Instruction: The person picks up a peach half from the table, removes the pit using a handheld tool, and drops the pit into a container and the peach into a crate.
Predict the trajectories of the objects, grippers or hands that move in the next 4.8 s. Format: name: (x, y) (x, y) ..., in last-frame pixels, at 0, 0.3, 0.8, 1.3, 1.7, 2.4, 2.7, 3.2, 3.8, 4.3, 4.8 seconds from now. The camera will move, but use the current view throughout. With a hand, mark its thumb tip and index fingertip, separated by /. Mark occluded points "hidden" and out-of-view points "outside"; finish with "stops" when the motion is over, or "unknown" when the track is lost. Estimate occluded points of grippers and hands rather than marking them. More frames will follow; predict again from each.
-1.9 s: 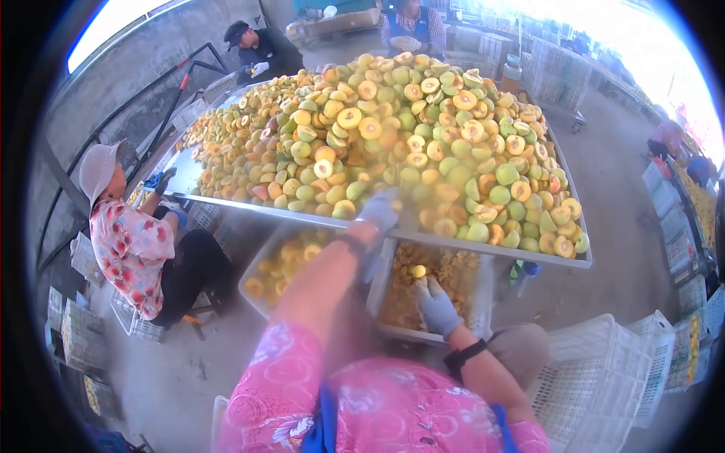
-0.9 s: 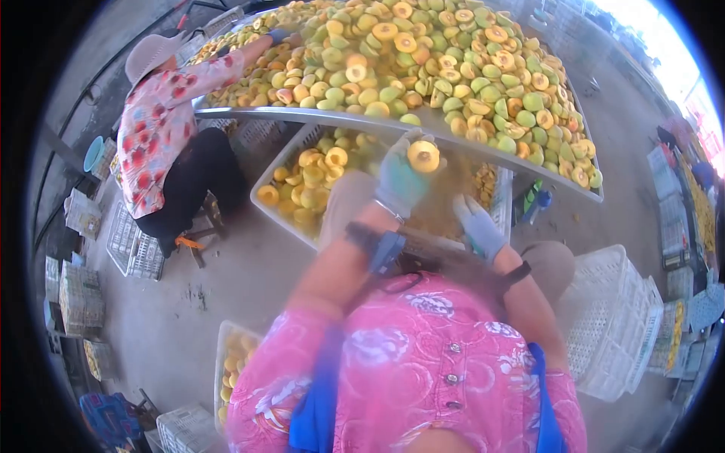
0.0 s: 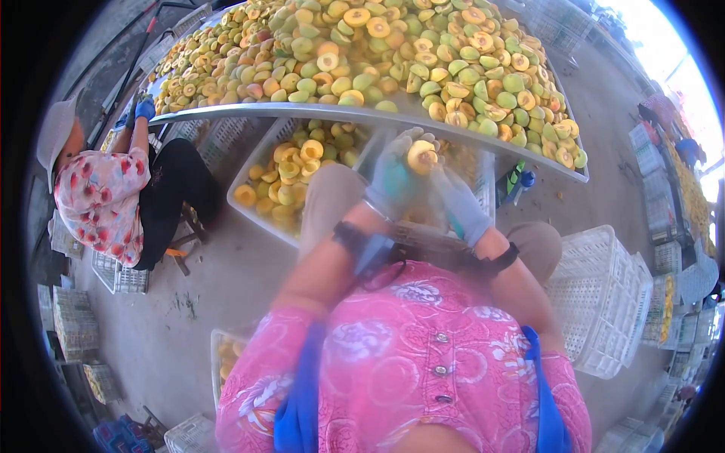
metal pitting tool: (433, 165) (429, 167) (432, 167) (430, 178) (425, 177) (417, 176) (413, 175) (450, 167) (461, 159) (472, 151) (488, 150)
yellow peach half: (421, 156) (421, 161) (427, 160) (430, 167) (429, 173) (409, 164) (332, 139) hidden hidden hidden hidden
orange-yellow peach half: hidden hidden hidden hidden hidden hidden hidden hidden hidden (445, 116) (468, 131)
left hand: (403, 140)/(420, 132) (406, 143)/(420, 135) (421, 137)/(435, 139) (432, 139)/(444, 154) (436, 143)/(448, 163) (396, 131)/(413, 146) (310, 114)/(325, 120) (329, 117)/(325, 107) (446, 113)/(429, 103) (435, 96)/(442, 97) (457, 110)/(470, 111)
right hand: (437, 169)/(428, 175) (433, 172)/(423, 175) (435, 176)/(422, 180) (424, 196)/(416, 202) (429, 191)/(426, 214) (419, 184)/(415, 201) (418, 181)/(407, 197) (457, 175)/(457, 166) (459, 173)/(460, 157) (472, 155)/(465, 160) (491, 161)/(484, 153)

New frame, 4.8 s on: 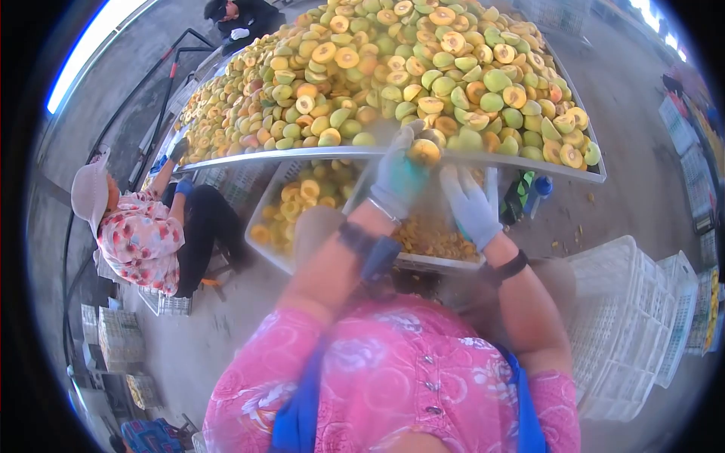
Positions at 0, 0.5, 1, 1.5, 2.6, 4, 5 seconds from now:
orange-yellow peach half: (425, 152) (428, 156) (431, 161) (430, 158) (435, 153) (411, 172) hidden
left hand: (405, 132)/(424, 128) (410, 137)/(431, 137) (415, 142)/(436, 150) (420, 134)/(434, 144) (419, 119)/(447, 143) (398, 135)/(421, 167) (289, 184)/(281, 168)
right hand: (447, 182)/(446, 173) (443, 179)/(443, 178) (439, 175)/(433, 176) (430, 177)/(423, 179) (440, 166)/(418, 169) (415, 187)/(418, 215) (436, 258)/(442, 257)

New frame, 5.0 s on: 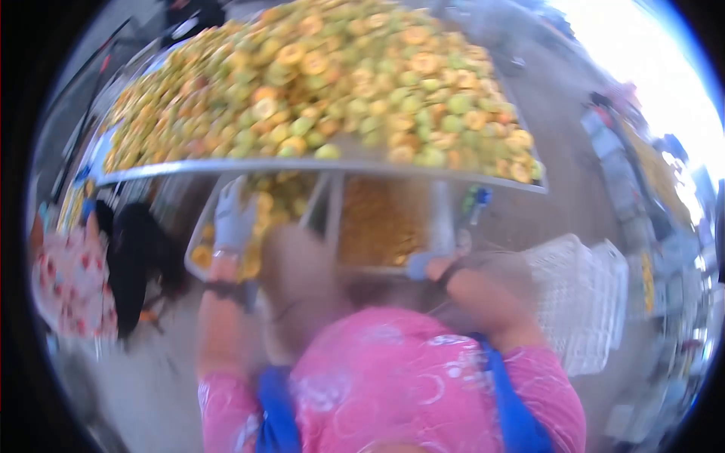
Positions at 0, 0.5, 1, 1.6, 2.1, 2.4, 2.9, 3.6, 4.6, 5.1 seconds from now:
green-skinned peach half: (327, 152) (343, 146) (364, 139) (391, 194) (396, 197) (390, 202) (390, 199) (388, 206) (390, 220) (393, 232)
left hand: (253, 199)/(244, 181) (346, 153)/(329, 137) (353, 141)/(358, 128) (385, 189)/(388, 181) (378, 188)/(391, 180) (376, 192)/(392, 180) (378, 199)/(389, 180) (369, 206)/(390, 192) (373, 181)/(391, 206) (389, 189)/(394, 232)
right hand: (404, 268)/(406, 267) (393, 269)/(391, 266) (398, 224)/(397, 227) (407, 212)/(400, 217) (403, 215)/(396, 215) (407, 216)/(398, 221) (413, 215)/(408, 220) (399, 231)/(395, 222) (387, 237)/(380, 260) (393, 249)/(393, 274)

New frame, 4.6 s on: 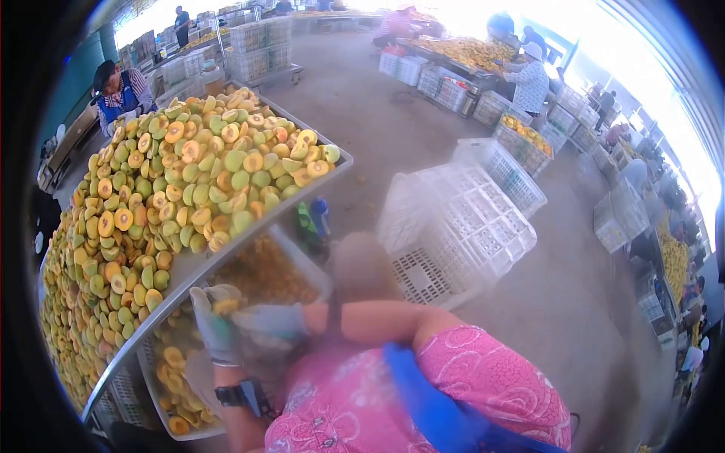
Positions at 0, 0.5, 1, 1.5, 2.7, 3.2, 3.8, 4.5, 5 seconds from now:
yellow peach half: hidden hidden hidden hidden hidden hidden (220, 259) (238, 257) (239, 262)
left hand: (190, 291)/(217, 295) (201, 288)/(230, 313) (190, 294)/(207, 299) (186, 387)/(174, 378) (194, 234)/(178, 227) (190, 245)/(177, 240) (217, 256)/(218, 245) (222, 256)/(230, 247) (227, 265)/(230, 253)
right hand: (232, 319)/(244, 338) (242, 325)/(256, 342) (231, 313)/(237, 336) (243, 289)/(243, 303) (236, 293)/(231, 306) (242, 293)/(240, 303) (245, 272)/(247, 284) (248, 269)/(249, 278) (249, 263)/(248, 263)

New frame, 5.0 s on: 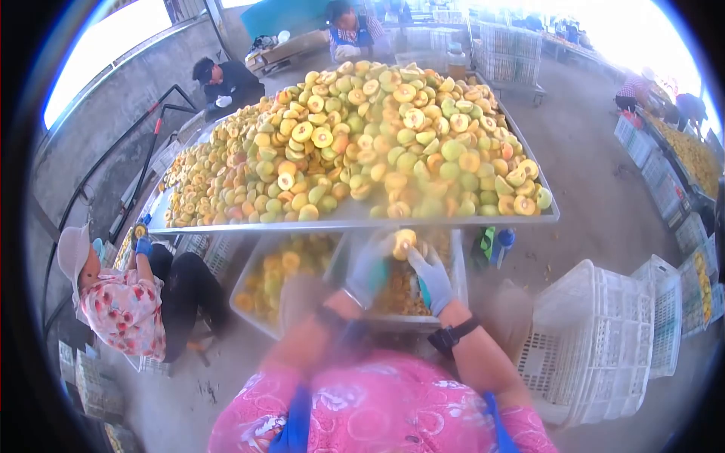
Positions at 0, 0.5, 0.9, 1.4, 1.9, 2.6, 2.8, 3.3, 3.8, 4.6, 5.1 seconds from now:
yellow peach half: (403, 242) (395, 260) (397, 259) (386, 244) (390, 241) (386, 246) (386, 246) (386, 250) (390, 256) (388, 245) (388, 258)
left hand: (391, 238)/(402, 230) (389, 242)/(399, 243) (393, 254)/(405, 246) (385, 233)/(394, 230) (387, 239)/(391, 224) (373, 231)/(391, 230) (374, 229)/(392, 232) (379, 227)/(397, 243) (390, 234)/(401, 252) (376, 215)/(398, 234) (389, 234)/(397, 262)
right hand: (412, 250)/(412, 248) (404, 261)/(415, 253) (409, 258)/(416, 247) (406, 254)/(401, 254) (403, 269)/(401, 259) (390, 271)/(399, 264) (388, 272)/(398, 263) (387, 276)/(396, 263) (388, 279)/(399, 267) (387, 271)/(387, 268) (385, 272)/(380, 289)

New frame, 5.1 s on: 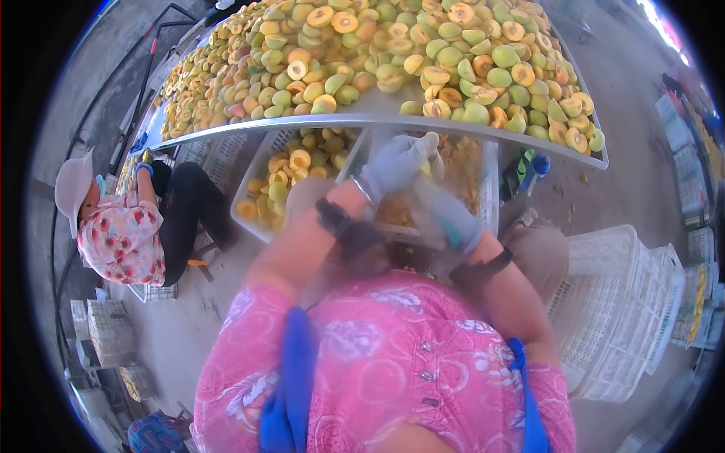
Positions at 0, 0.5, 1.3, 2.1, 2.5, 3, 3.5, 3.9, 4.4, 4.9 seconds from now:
metal pitting tool: hidden hidden hidden (432, 137) (434, 145) (434, 147) (432, 150) (429, 159) hidden hidden
yellow peach half: (426, 166) (402, 170) hidden hidden hidden hidden hidden hidden hidden hidden
green-skinned peach half: (411, 109) (411, 109) hidden (418, 125) (428, 137) (430, 145) (430, 147) (429, 148) (421, 154) (413, 161)
left hand: (433, 137)/(435, 172) (404, 135)/(421, 169) (407, 109)/(404, 96) (408, 111)/(424, 108) (417, 121)/(434, 120) (421, 131)/(438, 132) (424, 131)/(439, 135) (419, 120)/(440, 139) (419, 111)/(435, 148) (404, 122)/(421, 157)
right hand: (420, 183)/(411, 203) (403, 190)/(398, 212) (430, 157)/(417, 176) (434, 152)/(424, 159) (435, 156)/(426, 160) (437, 161)/(430, 162) (436, 163)/(425, 168) (429, 167)/(420, 170) (412, 201)/(408, 190) (407, 188)/(409, 199)

